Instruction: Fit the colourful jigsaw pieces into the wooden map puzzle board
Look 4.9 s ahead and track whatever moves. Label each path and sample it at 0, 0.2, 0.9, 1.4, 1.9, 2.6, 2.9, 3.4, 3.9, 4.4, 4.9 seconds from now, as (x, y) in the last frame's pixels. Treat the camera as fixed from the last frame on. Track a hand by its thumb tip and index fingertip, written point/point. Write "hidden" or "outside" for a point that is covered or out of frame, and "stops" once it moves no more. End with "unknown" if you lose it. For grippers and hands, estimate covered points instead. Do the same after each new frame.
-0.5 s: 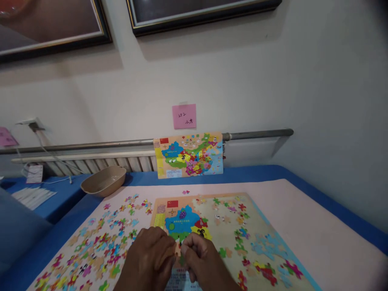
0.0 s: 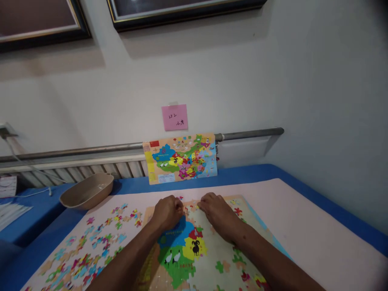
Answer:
peach jigsaw piece with red mark: (186, 209) (189, 207) stops
left hand: (178, 209)/(181, 210) (181, 207)/(185, 208) (182, 206)/(185, 208) (182, 208)/(185, 215) (184, 209)/(185, 216) (184, 205)/(186, 209) (186, 206)/(188, 209) stops
right hand: (206, 210)/(201, 211) (206, 210)/(198, 210) (205, 211)/(196, 209) (205, 211)/(197, 211) (205, 211)/(197, 210) (204, 211)/(197, 210) (204, 212)/(197, 210) (204, 212)/(197, 210) (204, 212)/(196, 209) (204, 212)/(196, 209) (202, 213)/(191, 209)

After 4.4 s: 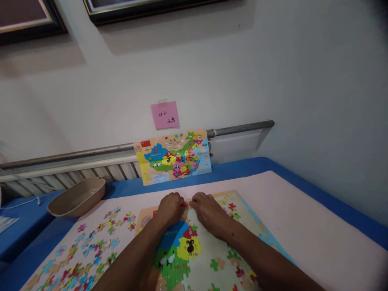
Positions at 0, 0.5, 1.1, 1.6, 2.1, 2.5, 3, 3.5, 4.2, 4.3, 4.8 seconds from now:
peach jigsaw piece with red mark: (187, 205) (186, 205) (182, 206) (179, 208) (180, 207) (180, 207) (181, 207) (181, 207) (182, 205) stops

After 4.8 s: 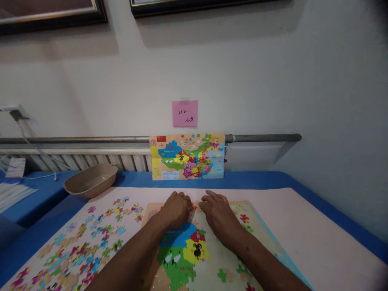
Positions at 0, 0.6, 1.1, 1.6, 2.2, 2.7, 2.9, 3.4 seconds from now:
left hand: (188, 212)/(188, 215) (185, 214)/(187, 219) (185, 213)/(186, 219) (185, 213)/(186, 219) (182, 206)/(190, 208) (194, 200)/(195, 203) (196, 203)/(196, 205) (196, 202)/(197, 202)
right hand: (206, 209)/(199, 207) (211, 212)/(206, 215) (210, 211)/(204, 213) (212, 212)/(204, 213) (211, 209)/(204, 211) (215, 203)/(210, 204) (218, 201)/(212, 201) (216, 203)/(210, 204)

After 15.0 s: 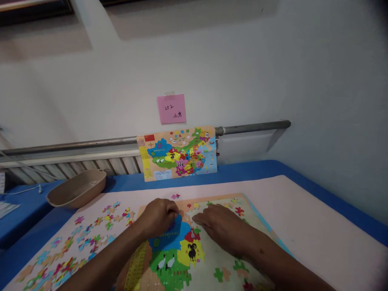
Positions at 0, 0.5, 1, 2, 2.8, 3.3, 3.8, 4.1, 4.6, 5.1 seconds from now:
peach jigsaw piece with white pattern: (187, 217) (187, 217) (187, 217) (187, 217) (186, 216) (185, 214) (185, 213) (183, 211) (189, 206) (187, 210)
left hand: (172, 214)/(178, 217) (177, 210)/(184, 212) (175, 222)/(182, 227) (173, 230)/(174, 234) (173, 218)/(179, 220) (173, 221)/(177, 222) (173, 223)/(177, 222) (173, 222)/(175, 224) (173, 223)/(179, 221) (173, 222)/(179, 222)
right hand: (205, 221)/(203, 228) (205, 221)/(208, 229) (203, 222)/(201, 229) (198, 217)/(197, 223) (191, 213)/(193, 222) (188, 210)/(191, 220) (190, 208)/(190, 212) (187, 207)/(187, 211) (193, 206)/(190, 206) (190, 207)/(187, 205)

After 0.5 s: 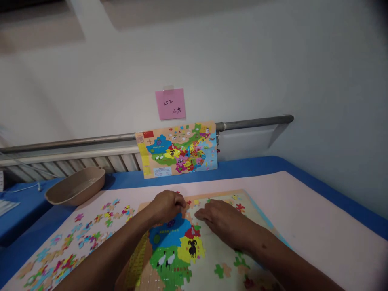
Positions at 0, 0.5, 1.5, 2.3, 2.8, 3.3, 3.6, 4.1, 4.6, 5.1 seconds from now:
peach jigsaw piece with white pattern: (189, 214) (189, 214) (189, 214) (186, 213) (186, 211) (186, 210) (184, 208) (190, 203) (188, 207) (186, 204)
left hand: (177, 207)/(184, 209) (176, 219)/(182, 224) (173, 227)/(174, 232) (173, 215)/(179, 217) (173, 218)/(177, 219) (173, 220)/(178, 220) (173, 220)/(176, 221) (173, 220)/(179, 218) (174, 219)/(180, 219) (181, 203)/(186, 201)
right hand: (206, 218)/(209, 226) (203, 219)/(202, 226) (198, 214)/(198, 220) (191, 210)/(194, 219) (189, 207)/(192, 217) (190, 205)/(191, 209) (187, 204)/(187, 208) (193, 203)/(191, 204) stops

